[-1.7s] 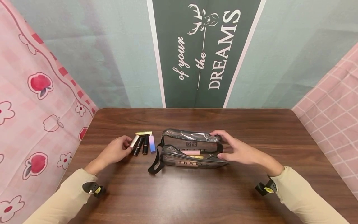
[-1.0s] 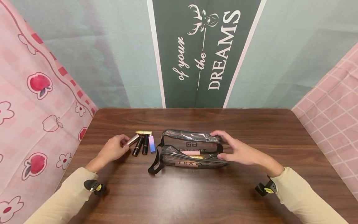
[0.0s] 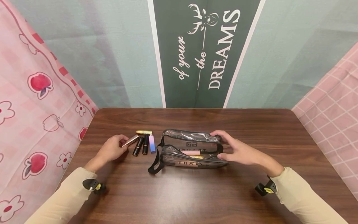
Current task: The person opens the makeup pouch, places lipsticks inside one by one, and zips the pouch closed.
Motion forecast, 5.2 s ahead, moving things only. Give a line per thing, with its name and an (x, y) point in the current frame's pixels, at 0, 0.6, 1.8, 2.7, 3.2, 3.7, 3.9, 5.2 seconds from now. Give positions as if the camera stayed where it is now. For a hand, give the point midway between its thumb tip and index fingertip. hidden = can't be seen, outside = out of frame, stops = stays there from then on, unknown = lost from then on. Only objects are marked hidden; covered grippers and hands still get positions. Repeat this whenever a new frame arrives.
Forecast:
silver metallic lipstick: (130, 141) (129, 142) (127, 134) (132, 132) (137, 131) (145, 132) (150, 132) (180, 141)
left hand: (129, 146) (127, 145) (124, 136) (129, 134) (134, 132) (143, 133) (147, 133) (179, 140)

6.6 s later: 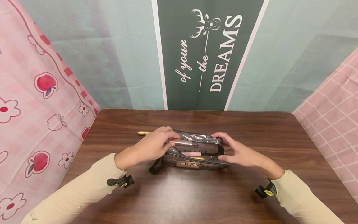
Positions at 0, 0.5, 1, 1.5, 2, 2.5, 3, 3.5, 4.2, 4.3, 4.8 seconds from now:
silver metallic lipstick: (181, 142) (183, 151) stops
left hand: (180, 142) (181, 141) (181, 139) (170, 135) (155, 132) (147, 134) (144, 143) (143, 147) stops

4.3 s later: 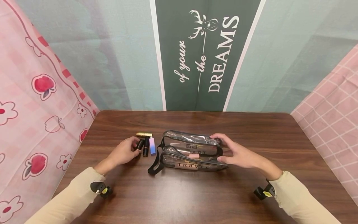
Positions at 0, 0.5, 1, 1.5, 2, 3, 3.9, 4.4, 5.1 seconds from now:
black lipstick with gold band: (139, 147) (140, 146) (140, 145) (139, 145) (139, 145) (138, 139) (155, 135) (166, 136) (185, 138)
left hand: (141, 147) (141, 148) (141, 148) (140, 148) (139, 147) (140, 140) (157, 137) (168, 137) (187, 139)

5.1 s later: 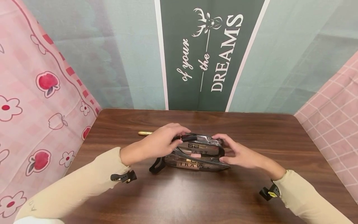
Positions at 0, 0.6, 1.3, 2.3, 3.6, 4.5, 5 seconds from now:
black lipstick with gold band: (187, 137) (192, 142) (195, 150) hidden hidden hidden hidden
left hand: (190, 138) (194, 143) (195, 143) (191, 140) (155, 124) (149, 131) (148, 134)

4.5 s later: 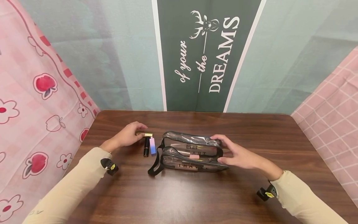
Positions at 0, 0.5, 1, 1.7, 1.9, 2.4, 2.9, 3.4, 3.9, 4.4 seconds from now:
gold lipstick: (144, 134) (144, 134) (145, 135) (145, 135) (145, 134) (143, 131) (142, 126) (143, 125) (152, 126) (161, 127)
left hand: (147, 132) (147, 136) (147, 137) (146, 136) (146, 136) (144, 133) (143, 128) (144, 126) (153, 127) (161, 130)

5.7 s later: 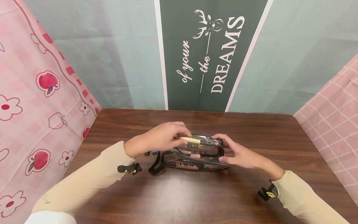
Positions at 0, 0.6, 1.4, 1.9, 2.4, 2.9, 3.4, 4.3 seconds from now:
gold lipstick: (191, 140) (195, 144) (203, 158) stops
black lipstick with gold band: (147, 153) (147, 153) (147, 153) (147, 153) (147, 153) (147, 153) (147, 153) (147, 138)
left hand: (192, 142) (197, 146) (198, 148) (189, 148) (172, 142) (158, 140) (149, 143) (147, 143)

